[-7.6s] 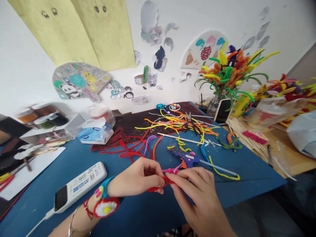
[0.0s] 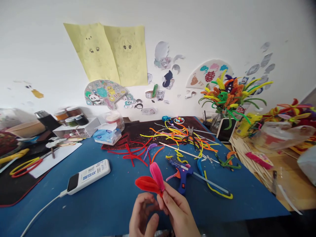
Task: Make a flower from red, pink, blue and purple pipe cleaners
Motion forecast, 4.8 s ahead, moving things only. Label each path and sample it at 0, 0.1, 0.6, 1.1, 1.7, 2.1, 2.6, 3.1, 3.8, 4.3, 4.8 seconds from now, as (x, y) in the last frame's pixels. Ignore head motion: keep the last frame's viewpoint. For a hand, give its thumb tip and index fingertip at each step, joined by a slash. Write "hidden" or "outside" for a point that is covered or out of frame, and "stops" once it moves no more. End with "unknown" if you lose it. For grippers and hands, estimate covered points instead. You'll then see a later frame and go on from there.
red and pink pipe cleaner flower: (154, 182) (152, 182) (153, 181) (155, 182) (153, 185) (151, 188) (153, 188) (151, 194) (204, 194) (220, 183) (206, 184)
right hand: (162, 190)/(155, 198) (162, 191)/(154, 190) (160, 193)/(156, 189) (163, 193)/(163, 199) (162, 198)/(162, 199) (162, 199)/(159, 199) (161, 199)/(157, 202) (163, 203)/(157, 208) (214, 209)/(211, 213) (229, 199)/(224, 196) (214, 197)/(209, 194)

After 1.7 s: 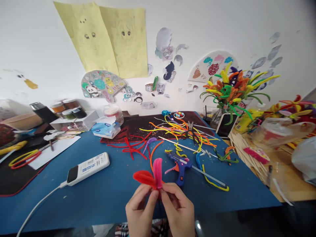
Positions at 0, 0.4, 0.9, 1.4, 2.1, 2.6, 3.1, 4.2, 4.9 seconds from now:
red and pink pipe cleaner flower: (152, 178) (150, 181) (152, 180) (150, 186) (203, 187) (220, 176) (205, 177) (194, 193) (178, 204)
left hand: (157, 191)/(157, 190) (157, 192)/(158, 196) (157, 190)/(159, 203) (159, 196)/(159, 190) (177, 169)/(181, 166) (213, 190)/(226, 165) (203, 175)/(196, 184) (182, 175)/(206, 174) (189, 203)/(192, 200)
right hand: (161, 190)/(161, 191) (161, 191)/(158, 191) (160, 191)/(156, 193) (162, 195)/(156, 200) (212, 201)/(209, 205) (227, 192)/(223, 189) (212, 189)/(207, 187) (198, 198)/(191, 194) (194, 200)/(189, 202)

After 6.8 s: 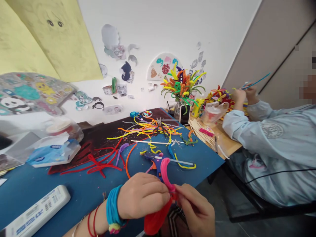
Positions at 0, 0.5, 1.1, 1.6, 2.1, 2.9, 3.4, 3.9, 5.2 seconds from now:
red and pink pipe cleaner flower: (165, 199) (167, 199) (164, 196) (158, 196) (160, 190) (165, 190) (168, 191) (161, 186) (160, 181)
left hand: (168, 198)/(169, 203) (168, 196)/(170, 199) (167, 194)/(178, 186) (165, 196)/(172, 189) (164, 188)/(171, 183) (172, 188)/(178, 176) (173, 191)/(181, 178) (169, 190)/(180, 182) (165, 180)/(173, 174)
right hand: (179, 195)/(172, 189) (182, 195)/(176, 191) (177, 194)/(170, 192) (175, 193)/(169, 194) (176, 188)/(172, 186) (176, 187)/(172, 188) (172, 188)/(171, 192) (176, 189)/(176, 194) (168, 181)/(164, 184)

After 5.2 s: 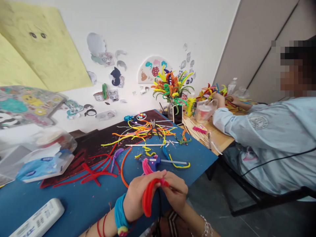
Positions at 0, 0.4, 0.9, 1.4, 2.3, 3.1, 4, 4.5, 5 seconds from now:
red and pink pipe cleaner flower: (151, 184) (145, 163) (145, 173) (141, 170) (142, 195) (144, 201) (139, 193) (139, 194) (140, 196)
left hand: (156, 183)/(163, 176) (150, 163)/(157, 166) (148, 174)/(154, 162) (143, 168)/(147, 158) (148, 184)/(157, 172) (147, 195)/(157, 185) (146, 192)/(154, 179) (145, 192)/(153, 179) (146, 194)/(154, 182)
right hand: (160, 183)/(156, 186) (158, 173)/(154, 175) (155, 163)/(156, 170) (160, 185)/(152, 186) (152, 186)/(143, 181) (157, 187)/(162, 219) (152, 182)/(149, 181) (158, 196)/(159, 193) (154, 189)/(153, 188)

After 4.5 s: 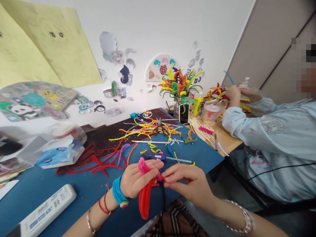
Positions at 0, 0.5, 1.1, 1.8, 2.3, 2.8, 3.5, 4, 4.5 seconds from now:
red and pink pipe cleaner flower: (147, 184) (148, 186) (150, 184) (149, 185) (150, 187) (151, 189) (153, 162) (164, 171) (168, 173)
left hand: (153, 182)/(161, 171) (153, 184)/(162, 174) (155, 182)/(162, 172) (154, 184)/(162, 173) (157, 184)/(164, 176) (157, 185)/(166, 177) (164, 173)/(164, 169) (167, 179)/(170, 191) (165, 181)/(164, 176)
right hand: (165, 187)/(166, 184) (161, 180)/(160, 181) (157, 181)/(161, 194) (161, 181)/(159, 187) (169, 185)/(168, 187) (160, 188)/(160, 191) (161, 173)/(166, 179) (166, 169)/(170, 174) (168, 167)/(170, 167)

